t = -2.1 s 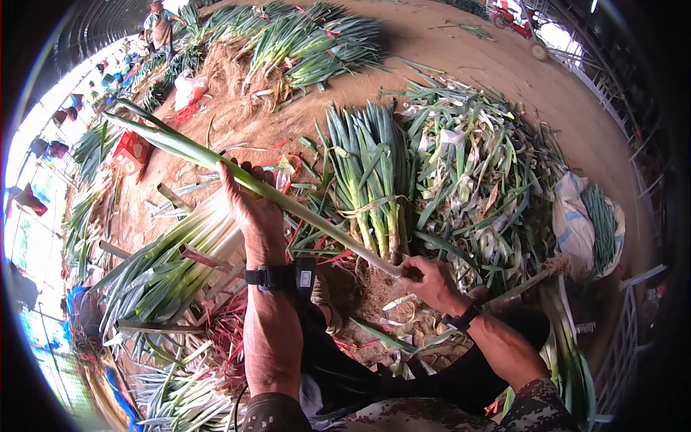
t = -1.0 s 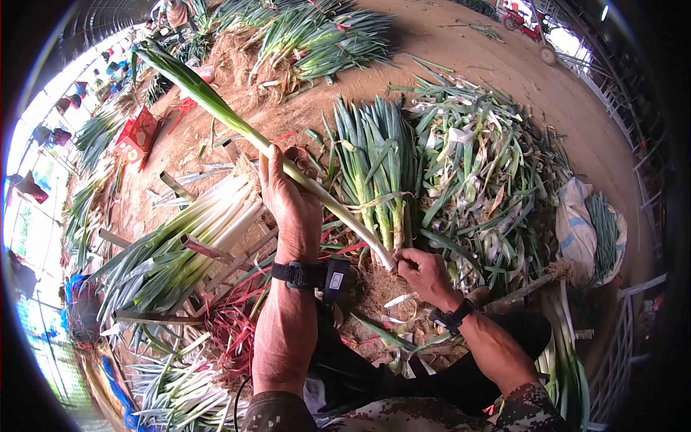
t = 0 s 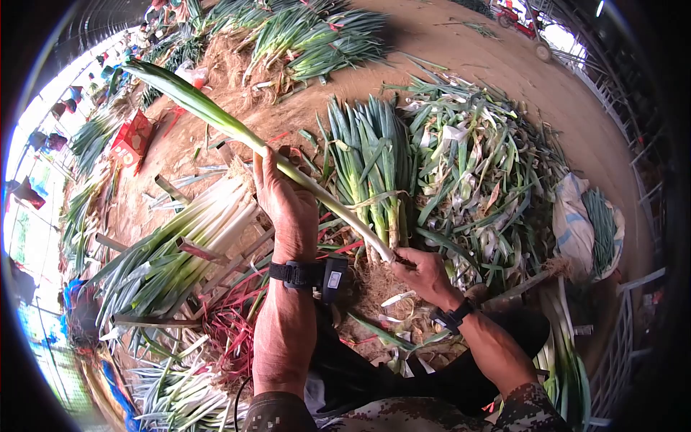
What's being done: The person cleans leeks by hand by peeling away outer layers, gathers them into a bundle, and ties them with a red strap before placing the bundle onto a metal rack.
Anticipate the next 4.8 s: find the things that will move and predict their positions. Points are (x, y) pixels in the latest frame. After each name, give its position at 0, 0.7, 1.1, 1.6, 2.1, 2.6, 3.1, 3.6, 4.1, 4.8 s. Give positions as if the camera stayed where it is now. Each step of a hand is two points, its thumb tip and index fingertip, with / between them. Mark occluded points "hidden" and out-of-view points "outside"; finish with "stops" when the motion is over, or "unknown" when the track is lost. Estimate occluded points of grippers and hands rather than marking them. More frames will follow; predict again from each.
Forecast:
slender leek: (274, 159) (281, 153) (284, 151) (285, 162) (271, 165) (260, 169) (265, 165) (258, 170) stops
left hand: (267, 152)/(268, 143) (276, 150)/(275, 142) (277, 147)/(282, 143) (266, 146)/(285, 126) (253, 148)/(272, 122) (230, 151)/(258, 117) (235, 151)/(258, 130) (229, 155)/(263, 121) (225, 158)/(256, 122) (226, 157)/(247, 131)
right hand: (398, 263)/(396, 259) (394, 262)/(397, 261) (400, 258)/(400, 260) (421, 296)/(422, 287) (401, 279)/(395, 271) (418, 286)/(413, 277) (393, 284)/(391, 274) (407, 275)/(405, 270) (389, 287)/(392, 278) (397, 276)/(397, 270)

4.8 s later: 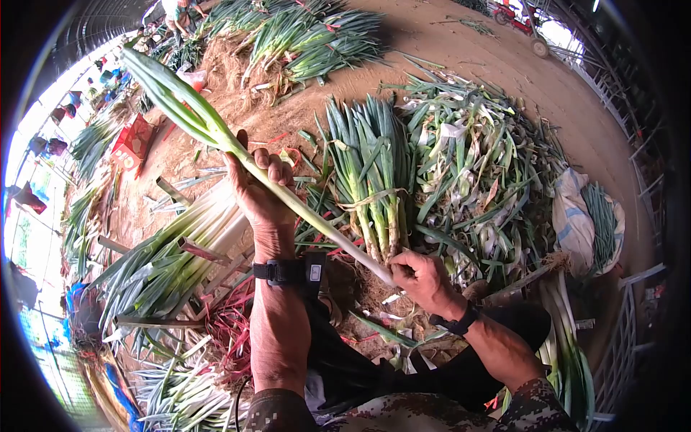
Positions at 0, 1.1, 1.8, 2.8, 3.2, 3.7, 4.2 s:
slender leek: (255, 168) (257, 173) (248, 174) (214, 203) (211, 208) (158, 211) (154, 259)
left hand: (226, 156)/(246, 131) (230, 158)/(254, 143) (227, 161)/(243, 152) (217, 191)/(219, 194) (219, 198)/(230, 202) (159, 202)/(171, 204) (144, 253)/(151, 254)
right hand: (395, 271)/(395, 264) (408, 260)/(409, 263) (402, 268)/(403, 268) (401, 305)/(402, 308) (409, 303)/(401, 308) (412, 307)/(406, 308) (402, 318)/(401, 316)

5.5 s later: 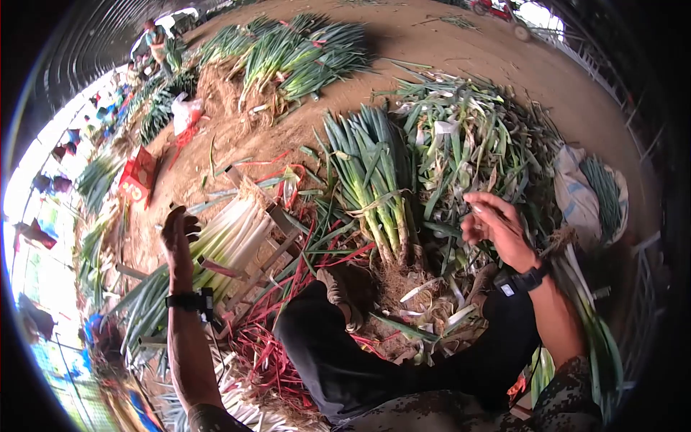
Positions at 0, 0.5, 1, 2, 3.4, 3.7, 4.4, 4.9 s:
thick leek with broad leaves: hidden (436, 173) (418, 178) (568, 139) (520, 113) (492, 122) (505, 126) (488, 108)
left hand: (180, 215)/(186, 208) (398, 231)/(396, 234) (422, 261)/(411, 258) (496, 283)/(477, 265) (414, 242)/(397, 236) (438, 187)/(436, 184) (411, 185)/(422, 185) (400, 174)/(405, 176)
right hand: (479, 208)/(466, 200) (492, 206)/(483, 191) (495, 199)/(485, 190) (479, 178)/(458, 183) (451, 188)/(446, 182) (438, 201)/(433, 194) (448, 200)/(438, 193) (424, 216)/(426, 211)

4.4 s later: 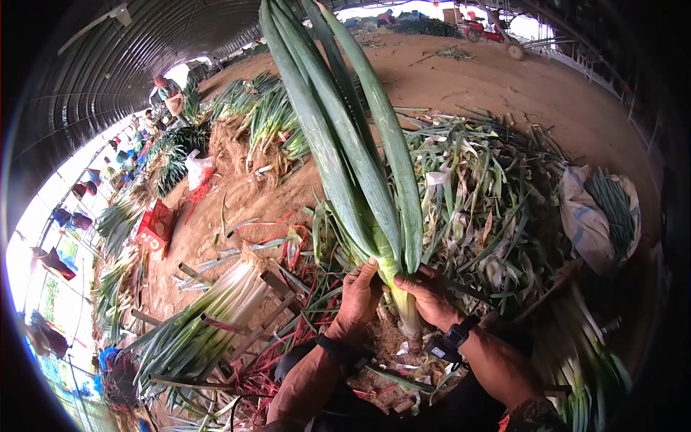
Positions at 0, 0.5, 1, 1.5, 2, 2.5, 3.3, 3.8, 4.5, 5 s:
thick leek with broad leaves: (383, 238) (374, 215) (342, 224) (312, 256) (277, 266) (277, 272) (265, 258) (268, 267) (254, 271) (210, 281)
long outer leek leaf: hidden hidden hidden (391, 212) (399, 198) (432, 246) (444, 274) stops
left hand: (369, 261)/(383, 259) (358, 251)/(366, 251) (346, 244)/(356, 246) (356, 250)/(359, 249) (261, 238)/(288, 233) (263, 239)/(281, 240) (262, 236)/(273, 240) (257, 243)/(269, 243) (246, 246)/(261, 249) (258, 246)/(261, 247)
right hand: (398, 278)/(392, 270) (383, 290)/(389, 283) (388, 295)/(389, 286) (388, 280)/(386, 283) (412, 275)/(398, 285) (467, 352)/(451, 363) (388, 326)/(395, 310) (403, 358)/(402, 373) (417, 362)/(421, 337) (385, 325)/(401, 316)

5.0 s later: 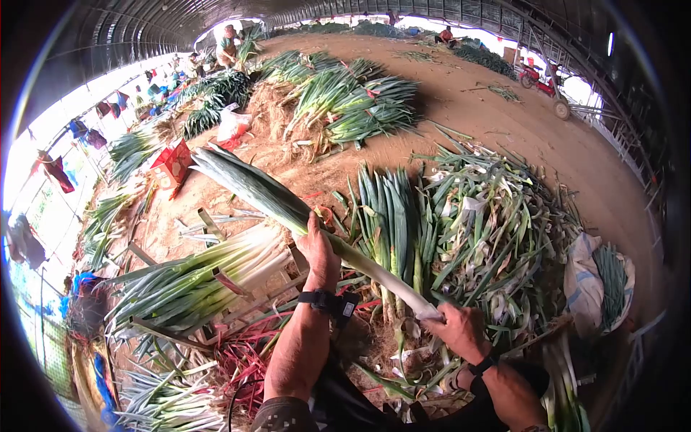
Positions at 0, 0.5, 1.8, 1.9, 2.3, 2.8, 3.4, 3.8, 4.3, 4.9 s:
thick leek with broad leaves: (318, 234) (300, 231) (318, 232) (316, 227) (323, 228) (335, 214) (344, 212) (342, 213) (345, 219) (316, 222)
left hand: (314, 214)/(314, 217) (280, 209)/(299, 213) (298, 201)/(319, 206) (294, 201)/(316, 205) (286, 211)/(322, 202) (308, 206)/(339, 195) (334, 208)/(352, 206) (342, 209)/(351, 209) (347, 210)/(350, 209) (309, 203)/(317, 206)
right hand: (425, 323)/(441, 317) (434, 396)/(441, 390) (427, 394)/(429, 387) (417, 360)/(418, 352) (405, 318)/(414, 304) (408, 305)/(415, 298) (405, 302)/(414, 290) (404, 300)/(410, 294) (401, 299)/(406, 295) (417, 374)/(421, 368)

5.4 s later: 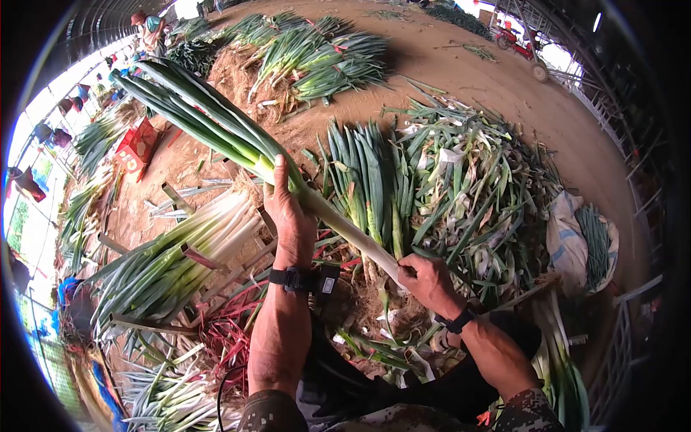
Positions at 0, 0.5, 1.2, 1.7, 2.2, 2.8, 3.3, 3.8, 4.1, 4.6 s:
thick leek with broad leaves: (287, 181) (280, 184) (271, 192) (271, 192) (256, 201) (259, 208) (254, 213) (272, 205) (269, 211) (277, 205)
left hand: (279, 161)/(285, 166) (264, 161)/(277, 161) (259, 170)/(257, 171) (253, 173)/(256, 169) (202, 191)/(248, 158) (218, 184)/(251, 154) (233, 183)/(247, 151) (246, 178)/(272, 174) (242, 180)/(268, 168) (248, 176)/(290, 155)
right hand: (402, 270)/(406, 266) (423, 256)/(421, 255) (406, 278)/(409, 270) (412, 270)/(415, 268) (432, 273)/(428, 263) (413, 294)/(411, 288) (405, 299)/(401, 279) (392, 307)/(395, 285) (408, 297)/(405, 285) (388, 307)/(388, 280)

